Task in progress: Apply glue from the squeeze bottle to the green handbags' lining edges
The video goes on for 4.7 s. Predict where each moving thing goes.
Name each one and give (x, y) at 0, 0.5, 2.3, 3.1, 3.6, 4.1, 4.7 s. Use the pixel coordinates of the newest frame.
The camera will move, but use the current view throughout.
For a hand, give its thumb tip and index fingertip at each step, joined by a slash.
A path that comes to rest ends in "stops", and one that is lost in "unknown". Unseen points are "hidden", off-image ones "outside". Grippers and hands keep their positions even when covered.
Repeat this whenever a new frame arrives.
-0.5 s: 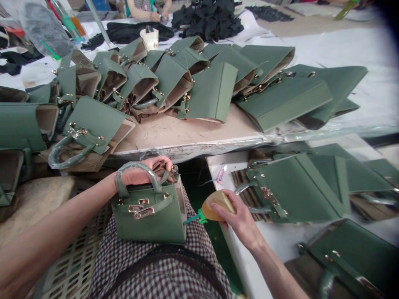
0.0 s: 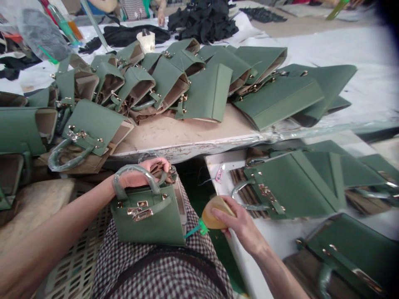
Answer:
green handbag with brown lining: (148, 214) (140, 209) (145, 212) (144, 214) (146, 213) (147, 208) (118, 239)
yellow glue squeeze bottle with green nozzle: (216, 213) hidden (206, 195) (208, 218) (213, 207) (214, 213) (204, 215)
left hand: (165, 187)/(164, 172) (139, 197)/(145, 198) (143, 238)/(155, 245) (143, 234)/(155, 243) (146, 237)/(157, 244) (140, 228)/(149, 235) (93, 217)/(90, 193)

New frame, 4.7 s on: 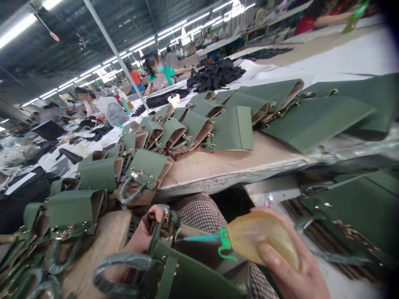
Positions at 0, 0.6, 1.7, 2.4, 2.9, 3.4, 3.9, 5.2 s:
green handbag with brown lining: (181, 270) (183, 268) (186, 249) (210, 217) stops
yellow glue squeeze bottle with green nozzle: (262, 251) (247, 247) hidden (333, 263) (311, 252) (312, 254) (311, 255) (279, 268)
left hand: (162, 242)/(153, 222) (167, 244)/(158, 225) (177, 222)/(169, 212) (197, 186)/(188, 179) (197, 186)/(189, 179) stops

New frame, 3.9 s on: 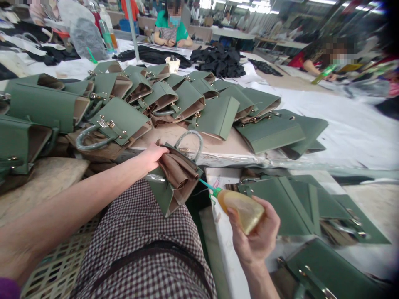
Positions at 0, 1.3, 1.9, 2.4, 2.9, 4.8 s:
green handbag with brown lining: (175, 179) (175, 178) (174, 178) (174, 178) (162, 179) (146, 200)
yellow glue squeeze bottle with green nozzle: (240, 208) (214, 217) (206, 221) (203, 226) (227, 220) (199, 221)
left hand: (171, 152)/(166, 144) (170, 152)/(164, 144) (170, 152)/(163, 144) (170, 153)/(163, 144) (151, 155)/(139, 148) (120, 194)/(116, 193)
right hand: (226, 211)/(254, 199) (209, 216)/(222, 206) (202, 220)/(213, 211) (197, 226)/(211, 215) (229, 216)/(230, 212) (198, 214)/(199, 215)

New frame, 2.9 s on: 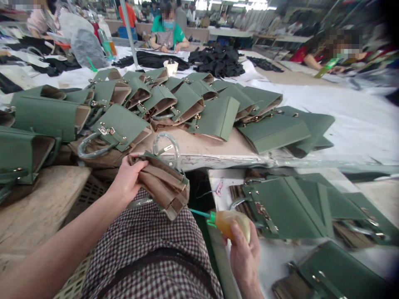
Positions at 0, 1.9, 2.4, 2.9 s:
green handbag with brown lining: (163, 184) (148, 206) (150, 205) (152, 203)
yellow glue squeeze bottle with green nozzle: (232, 225) (202, 226) (193, 237) (200, 235)
left hand: (151, 161)/(139, 154) (122, 202)/(118, 200) unknown
right hand: (234, 221)/(235, 217) (201, 220)/(202, 220) (194, 230)/(194, 229) (199, 228)/(206, 223)

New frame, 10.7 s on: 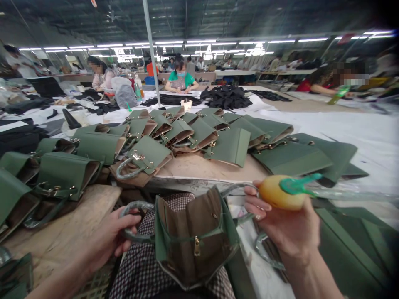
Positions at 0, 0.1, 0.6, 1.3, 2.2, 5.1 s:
green handbag with brown lining: (195, 241) (190, 237) (187, 237) (175, 240) (188, 226) (193, 235)
yellow glue squeeze bottle with green nozzle: (282, 192) (255, 187) (235, 186) (224, 185) (221, 180) (242, 235)
left hand: (142, 216)/(140, 215) (138, 242)/(138, 236) (173, 232)/(182, 240) (187, 248)/(186, 250) (178, 213)/(180, 217) (188, 231)/(186, 232)
right hand: (294, 190)/(258, 182) (267, 184)/(241, 182) (241, 180)/(222, 184) (229, 178)/(215, 185) (226, 172)/(214, 181) (247, 223)/(223, 222)

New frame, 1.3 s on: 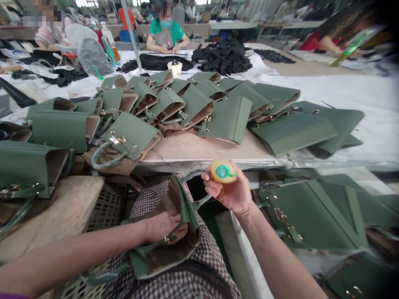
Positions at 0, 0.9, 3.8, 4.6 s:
green handbag with brown lining: (167, 233) (181, 220) (187, 236) (187, 229)
yellow glue squeeze bottle with green nozzle: (223, 171) (220, 165) (246, 234) (221, 229)
left hand: (182, 232)/(181, 233) (169, 203)/(172, 207) (181, 230)/(179, 228) (194, 215)/(192, 201)
right hand: (230, 163)/(212, 171) (226, 154)/(211, 166) (254, 222)/(222, 216) (235, 219)/(211, 213)

